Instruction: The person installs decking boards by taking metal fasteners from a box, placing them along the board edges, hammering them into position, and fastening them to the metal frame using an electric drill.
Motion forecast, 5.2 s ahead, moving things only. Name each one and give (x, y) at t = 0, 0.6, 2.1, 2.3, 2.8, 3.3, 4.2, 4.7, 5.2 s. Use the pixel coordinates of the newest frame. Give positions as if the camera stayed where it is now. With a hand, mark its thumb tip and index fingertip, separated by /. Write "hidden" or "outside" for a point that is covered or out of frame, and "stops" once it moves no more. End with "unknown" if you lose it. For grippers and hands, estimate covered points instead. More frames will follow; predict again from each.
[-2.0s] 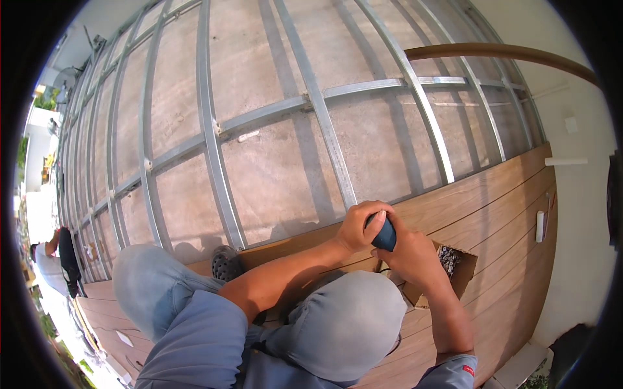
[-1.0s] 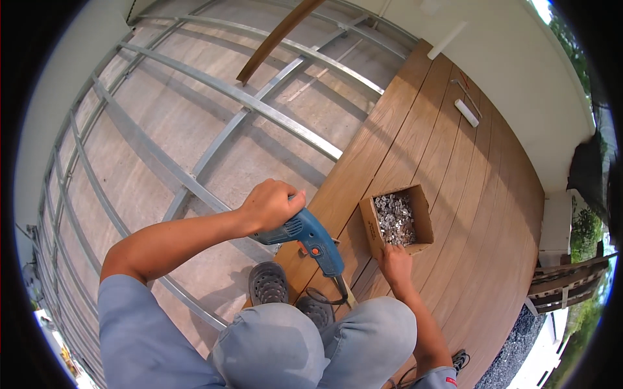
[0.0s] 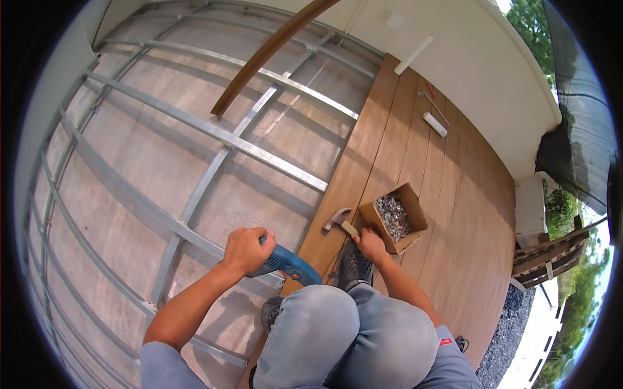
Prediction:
blue electric drill: (275, 259) (324, 219) (329, 234) (328, 233) (331, 238) (325, 236) (335, 236) (336, 243) (326, 253)
claw hammer with yellowish handle: (348, 228) (374, 197) (379, 193) stops
left hand: (272, 234)/(265, 243) (336, 200)/(320, 205) (324, 211)/(314, 222) (325, 212)/(316, 223) (329, 217)/(319, 229) (319, 214)/(311, 226) (331, 215)/(323, 226) (327, 223)/(319, 235) (315, 232)/(310, 245)
right hand: (352, 235)/(362, 234) (380, 209)/(388, 207) (425, 190)/(423, 189) (423, 189)/(422, 192) (423, 188)/(422, 191) (423, 186)/(422, 188) (432, 183)/(432, 185) (417, 179)/(416, 178) (406, 191)/(411, 189)

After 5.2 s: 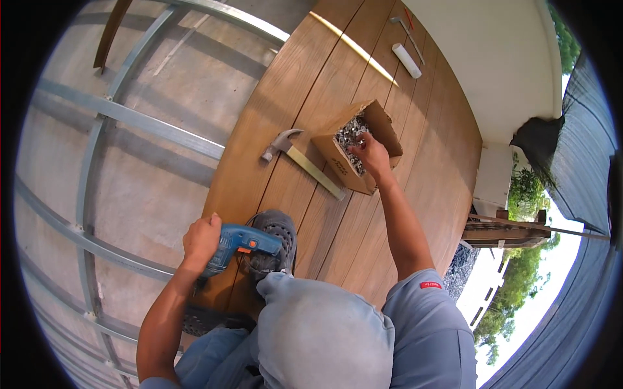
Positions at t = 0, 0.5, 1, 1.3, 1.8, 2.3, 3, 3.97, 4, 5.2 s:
claw hammer with yellowish handle: (305, 163) (305, 163) (305, 163) (305, 163) (305, 163) (305, 163) (289, 149) (316, 162) (314, 161) (211, 120)
small metal decking clip: hidden hidden hidden hidden (368, 142) (278, 170) (220, 159) (228, 144) (227, 145) (222, 152)
left hand: (214, 214)/(213, 227) (215, 217)/(214, 231) (219, 213)/(209, 224) (223, 202)/(214, 208) (231, 195)/(224, 201) (266, 159)/(277, 168) (220, 156)/(219, 154) (230, 140)/(236, 134) (228, 141)/(235, 132) (237, 193)/(226, 184)
right hand: (349, 146)/(357, 143) (350, 158)/(352, 153) (364, 146)/(369, 141) (363, 145)/(366, 142) (371, 143)/(368, 134) (301, 163)/(301, 155) (288, 154)/(288, 147) (318, 181)/(328, 174) (316, 179)/(328, 174) (228, 102)/(206, 117)

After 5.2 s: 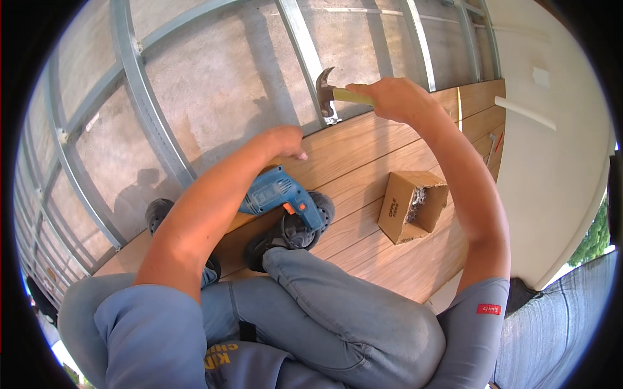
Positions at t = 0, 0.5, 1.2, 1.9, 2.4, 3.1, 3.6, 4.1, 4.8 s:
blue electric drill: (270, 191) (270, 191) (270, 191) (270, 191) (270, 191) (263, 188) (377, 172) (396, 176) (381, 173)
claw hammer with yellowish handle: (356, 96) (359, 100) (375, 164) (371, 191) (366, 192) (387, 202) stops
left hand: (303, 160)/(295, 144) (302, 161)/(296, 145) (348, 163)/(347, 165) (337, 158)/(343, 156) (328, 126)/(336, 123) (305, 80)/(303, 78) (308, 75)/(307, 77) (335, 93)/(338, 97) (326, 93)/(334, 98)
right hand: (384, 101)/(352, 89) (390, 100)/(360, 89) (354, 177)/(356, 171) (352, 202)/(353, 199) (343, 202)/(354, 204) (278, 204)/(280, 195) (380, 206)/(376, 189) (393, 210)/(395, 195) (378, 209)/(393, 188)

